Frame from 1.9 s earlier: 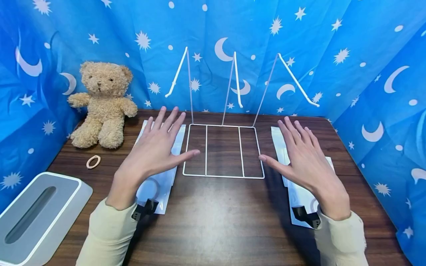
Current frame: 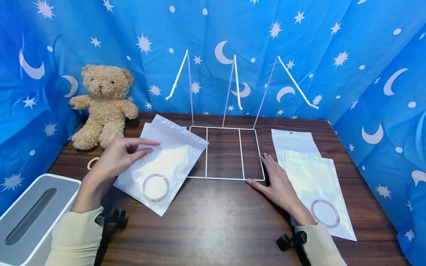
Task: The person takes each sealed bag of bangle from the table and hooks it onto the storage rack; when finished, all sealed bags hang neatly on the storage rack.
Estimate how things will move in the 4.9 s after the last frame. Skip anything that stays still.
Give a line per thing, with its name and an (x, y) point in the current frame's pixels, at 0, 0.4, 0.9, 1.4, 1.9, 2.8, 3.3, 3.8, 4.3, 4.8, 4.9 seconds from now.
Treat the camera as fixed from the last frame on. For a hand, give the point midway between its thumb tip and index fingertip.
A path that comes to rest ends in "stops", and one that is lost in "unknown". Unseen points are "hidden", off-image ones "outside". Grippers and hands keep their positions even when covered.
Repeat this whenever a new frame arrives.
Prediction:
translucent zip bag with brown bangle: (161, 163) (163, 159) (158, 154) (161, 141) (160, 136) (171, 118) (185, 88) (185, 86) (186, 82) stops
translucent zip bag with brown bangle: (146, 130) (146, 130) (146, 130) (146, 130) (146, 130) (146, 130) (146, 130) (146, 130) (146, 130) (162, 148) (162, 147)
left hand: (157, 148) (157, 147) (144, 142) (142, 130) (141, 126) (156, 109) (174, 81) (174, 81) (167, 96) (156, 141) (155, 142)

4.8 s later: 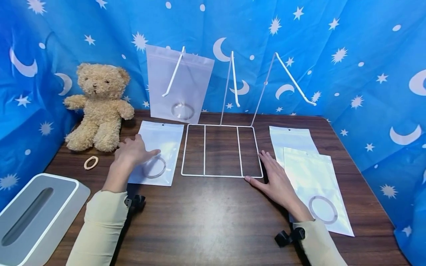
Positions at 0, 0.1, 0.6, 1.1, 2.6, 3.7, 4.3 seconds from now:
translucent zip bag with brown bangle: (158, 150) (158, 149) (153, 154) (154, 164) (217, 140) (222, 116) (223, 106)
left hand: (152, 143) (151, 144) (148, 152) (154, 159) (204, 137) (216, 109) (217, 97)

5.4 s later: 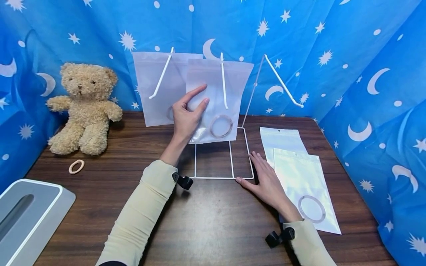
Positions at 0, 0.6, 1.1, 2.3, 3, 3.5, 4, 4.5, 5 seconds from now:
translucent zip bag with brown bangle: (304, 188) (304, 188) (304, 188) (304, 188) (303, 188) (304, 186) (306, 183) (298, 163) (296, 145)
left hand: (209, 94) (203, 104) (185, 146) (185, 162) unknown

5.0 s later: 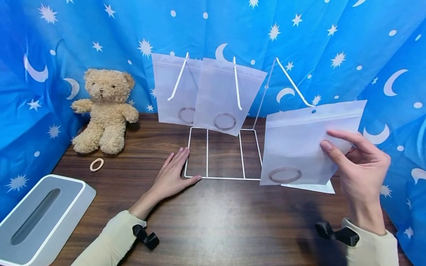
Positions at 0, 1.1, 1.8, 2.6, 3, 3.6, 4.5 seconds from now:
translucent zip bag with brown bangle: (308, 146) (291, 132) (273, 109) (271, 107) (271, 107) (275, 100) (275, 100)
translucent zip bag with yellow bangle: (313, 187) (313, 187) (313, 187) (313, 187) (313, 187) (300, 159) (302, 160)
right hand: (333, 138) (313, 120) (296, 98) (294, 96) (301, 97) (322, 140) (317, 154)

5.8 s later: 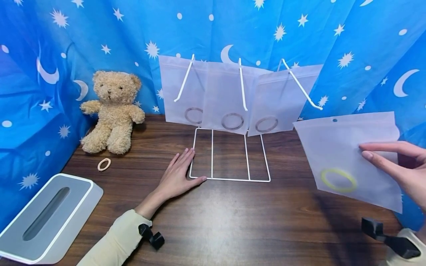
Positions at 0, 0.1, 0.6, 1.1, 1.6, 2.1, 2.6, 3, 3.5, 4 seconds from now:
translucent zip bag with yellow bangle: (353, 159) (345, 159) (289, 154) (249, 152) (249, 150) (249, 149) (245, 143) (242, 126) (238, 113) (239, 111)
right hand: (367, 148) (363, 149) (316, 148) (269, 148) (268, 145) (267, 143) (263, 136) (256, 117) (253, 105) (254, 104)

